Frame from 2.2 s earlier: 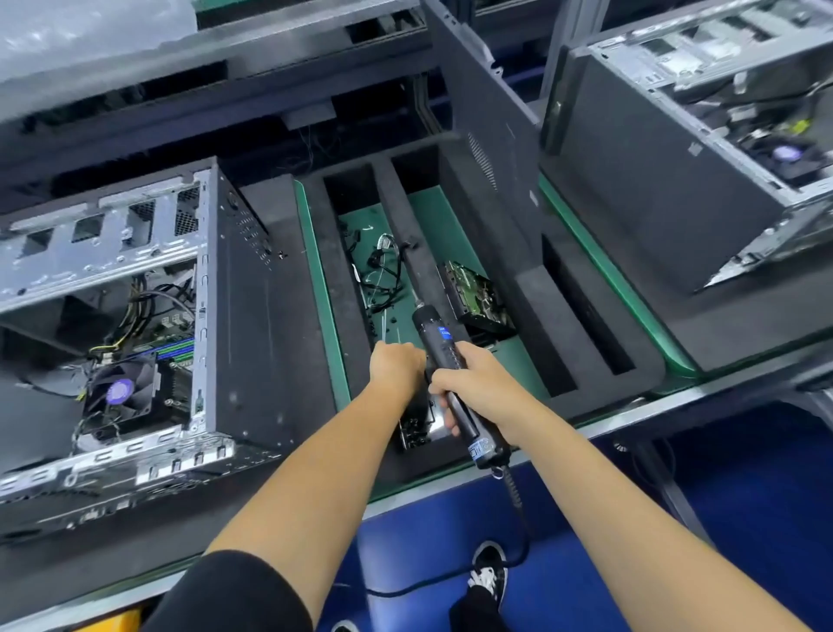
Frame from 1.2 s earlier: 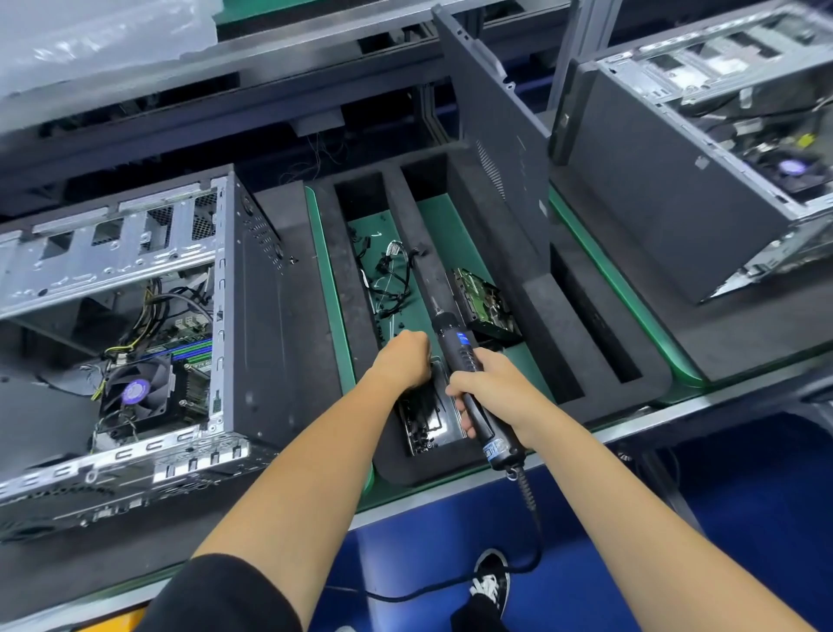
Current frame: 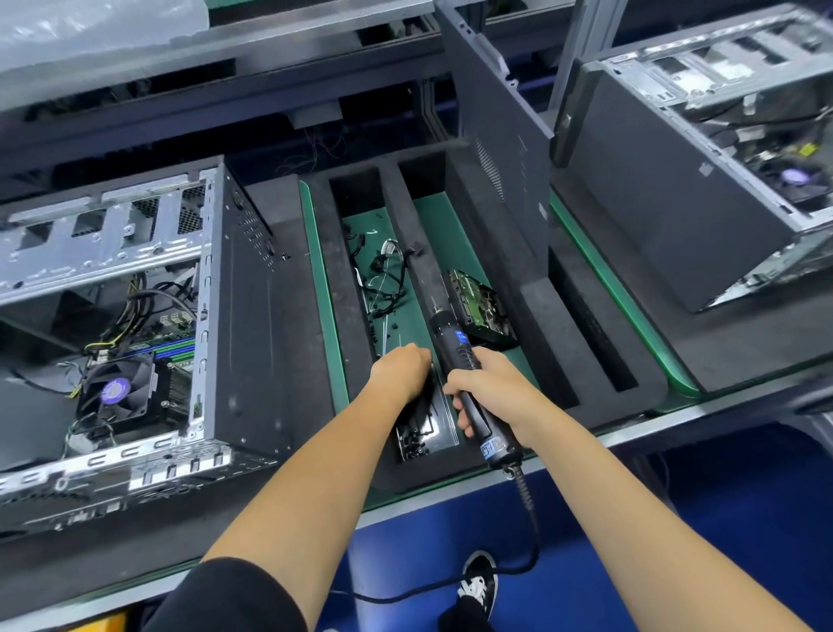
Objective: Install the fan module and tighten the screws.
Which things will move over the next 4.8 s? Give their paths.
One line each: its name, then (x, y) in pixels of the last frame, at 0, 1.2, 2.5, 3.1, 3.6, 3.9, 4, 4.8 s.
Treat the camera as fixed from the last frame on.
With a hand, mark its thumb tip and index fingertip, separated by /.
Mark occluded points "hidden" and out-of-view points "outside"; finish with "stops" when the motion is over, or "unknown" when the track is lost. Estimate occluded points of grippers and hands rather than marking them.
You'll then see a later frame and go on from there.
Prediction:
black corded electric screwdriver: (471, 387) (460, 361) (452, 382) (454, 378) stops
left hand: (403, 365)/(412, 362) (394, 318)/(397, 314) (416, 392)/(416, 389) (420, 412)/(422, 403) (415, 395)/(420, 388) (408, 388)/(416, 384) (409, 389)/(418, 383) (417, 387)/(432, 390)
right hand: (446, 386)/(450, 375) (436, 363)/(442, 351) (433, 390)/(444, 362) (433, 383)/(438, 374) stops

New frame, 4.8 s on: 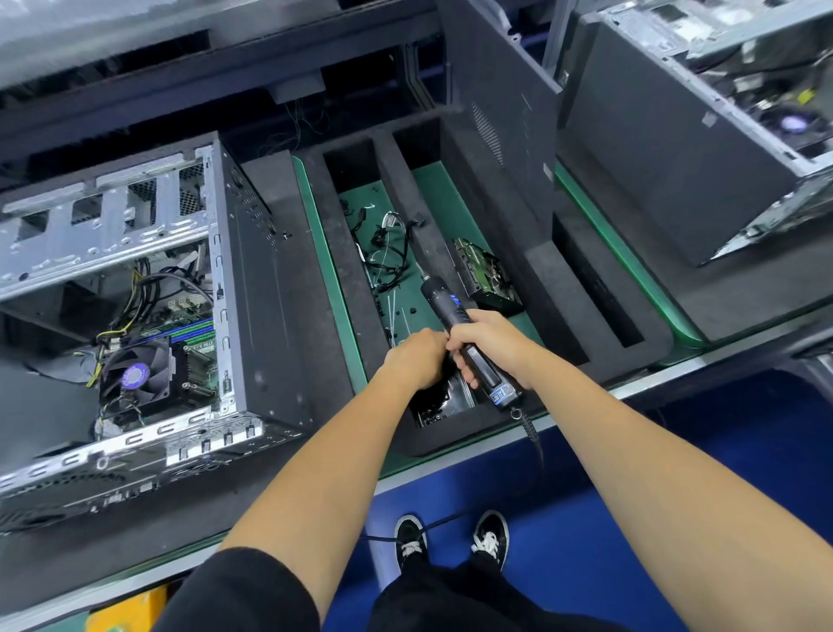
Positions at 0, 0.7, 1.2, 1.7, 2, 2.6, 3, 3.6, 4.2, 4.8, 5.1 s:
black corded electric screwdriver: (469, 340) (467, 341) (467, 342) (468, 341) (469, 342) (449, 295) (406, 214) (394, 195) (392, 189) (405, 182) (410, 191)
left hand: (430, 356)/(444, 357) (429, 376)/(439, 368) (431, 383)/(446, 374) (432, 375)/(444, 367) (432, 365)/(437, 364) (412, 280)/(417, 283) (369, 184)/(375, 192) (362, 177)/(368, 179) (374, 174)/(376, 182) (363, 203)/(367, 203) (361, 202)/(365, 201)
right hand: (449, 346)/(455, 336) (450, 347)/(451, 338) (449, 348)/(453, 339) (449, 347)/(453, 339) (449, 348)/(452, 340) (426, 297)/(431, 291) (383, 218)/(392, 209) (375, 196)/(381, 192) (374, 188)/(381, 187) (386, 185)/(393, 178) (389, 193)/(399, 189)

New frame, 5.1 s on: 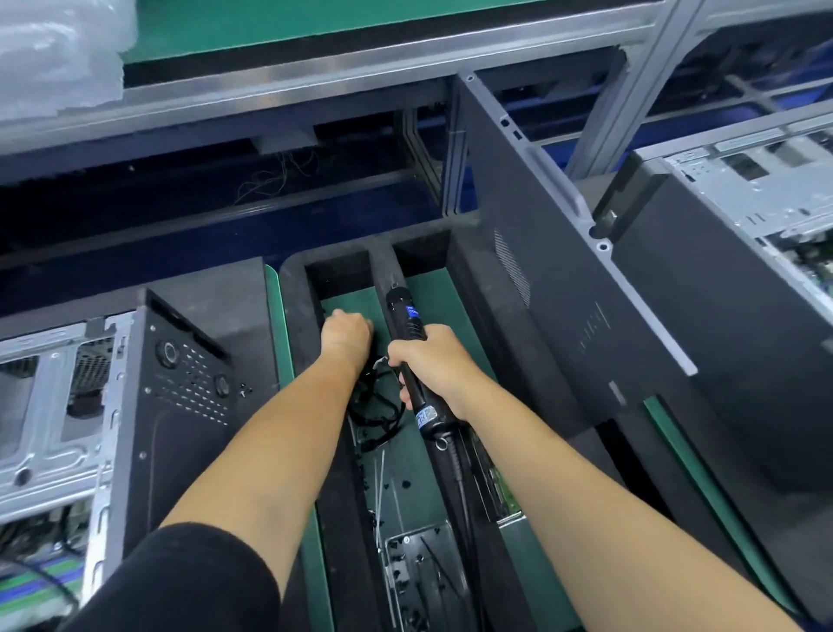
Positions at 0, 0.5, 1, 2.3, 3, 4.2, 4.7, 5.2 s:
black corded electric screwdriver: (418, 360) (409, 370) (408, 414) (447, 559) (445, 549) stops
left hand: (350, 328)/(355, 322) (349, 342)/(354, 338) (349, 349)/(352, 346) (419, 593)/(408, 575) outside/(449, 608) (436, 628)/(438, 608) outside/(450, 615) (429, 588)/(433, 567)
right hand: (390, 363)/(403, 353) (382, 372)/(392, 361) (381, 424)/(393, 407) (418, 573)/(439, 546) (416, 560)/(435, 539) (427, 563)/(435, 533) stops

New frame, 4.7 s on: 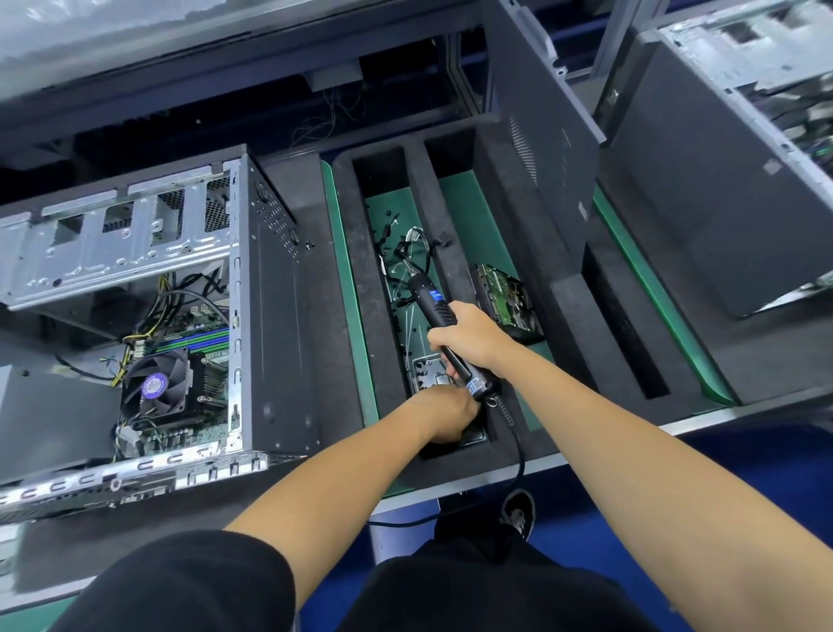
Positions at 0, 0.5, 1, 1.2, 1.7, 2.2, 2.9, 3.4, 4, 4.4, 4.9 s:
left hand: (457, 413)/(455, 406) (440, 382)/(445, 375) (438, 390)/(451, 373) (440, 394)/(448, 383) (441, 395)/(445, 389) (437, 384)/(446, 373) (442, 386)/(447, 371) (442, 381)/(448, 381) (436, 365)/(447, 377) (447, 433)/(446, 396) (452, 413)/(452, 410)

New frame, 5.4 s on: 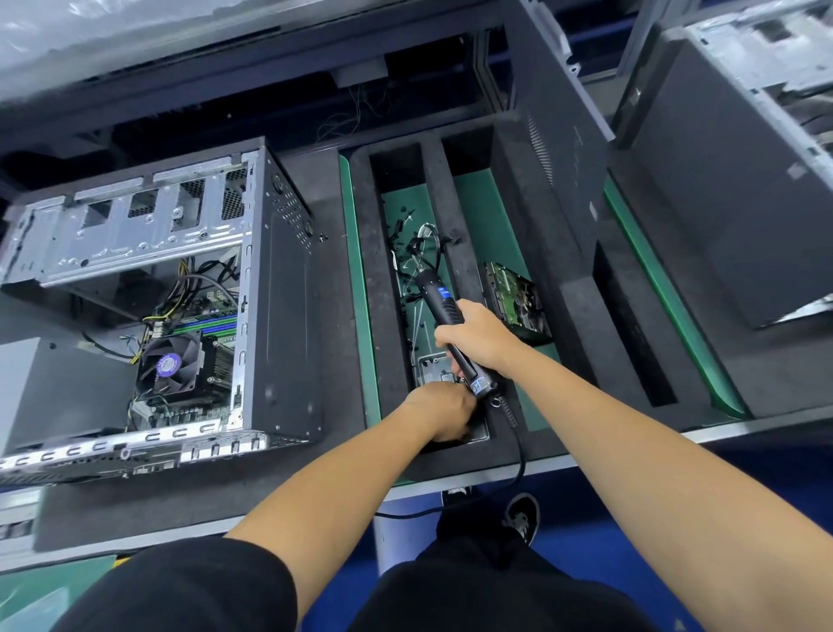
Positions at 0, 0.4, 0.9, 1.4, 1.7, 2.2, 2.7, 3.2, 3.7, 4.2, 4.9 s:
black corded electric screwdriver: (456, 332) (456, 334) (458, 332) (457, 331) (459, 331) (457, 324) (321, 346) (126, 465) (95, 611) outside outside
left hand: (465, 418)/(454, 404) (457, 400)/(463, 387) (451, 382)/(458, 376) (461, 393)/(466, 371) (437, 360)/(452, 368) (400, 280)/(410, 273) (271, 179)/(258, 214) (66, 278)/(78, 296) (14, 419)/(31, 441) outside (76, 525)/(76, 527)
right hand: (440, 339)/(447, 327) (441, 340)/(447, 326) (442, 340)/(449, 325) (441, 339)/(447, 325) (442, 338)/(449, 324) (434, 331)/(442, 317) (290, 346)/(305, 335) (89, 471)/(93, 446) (47, 631)/(62, 585) outside outside

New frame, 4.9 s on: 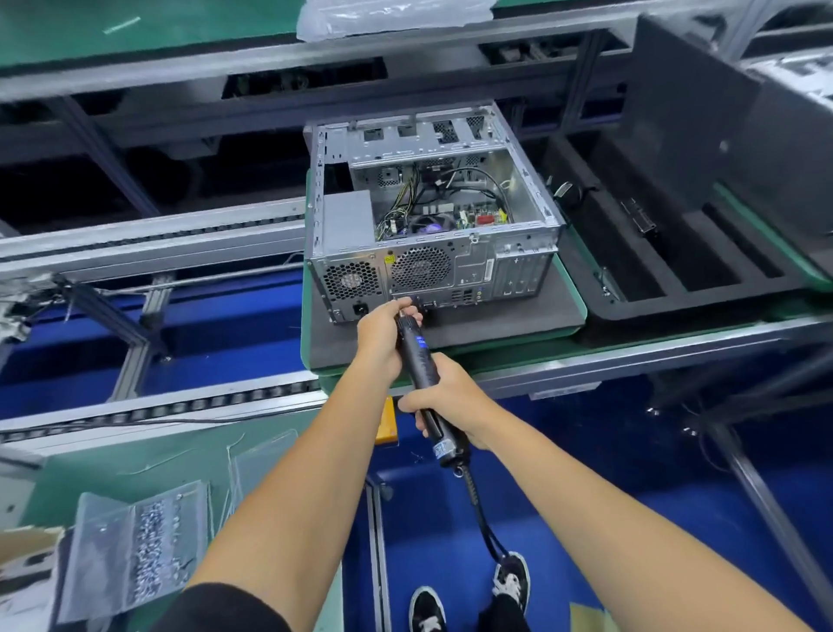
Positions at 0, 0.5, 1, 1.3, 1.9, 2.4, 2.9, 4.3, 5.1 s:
black corded electric screwdriver: (428, 388) (423, 383) (425, 381) (420, 378) (417, 380) (418, 376) (435, 380) (650, 243) (648, 248)
left hand: (406, 306)/(413, 303) (398, 301)/(408, 300) (402, 302)/(411, 300) (401, 299)/(411, 298) (400, 304)/(406, 297) (396, 302)/(403, 298) (407, 275)/(419, 278) (605, 254)/(607, 253) (605, 288)/(601, 293)
right hand: (398, 406)/(410, 375) (398, 398)/(406, 370) (398, 396)/(407, 368) (392, 387)/(403, 365) (390, 391)/(404, 366) (387, 388)/(406, 358) (408, 384)/(417, 365) (631, 242)/(645, 233) (631, 246)/(640, 238)

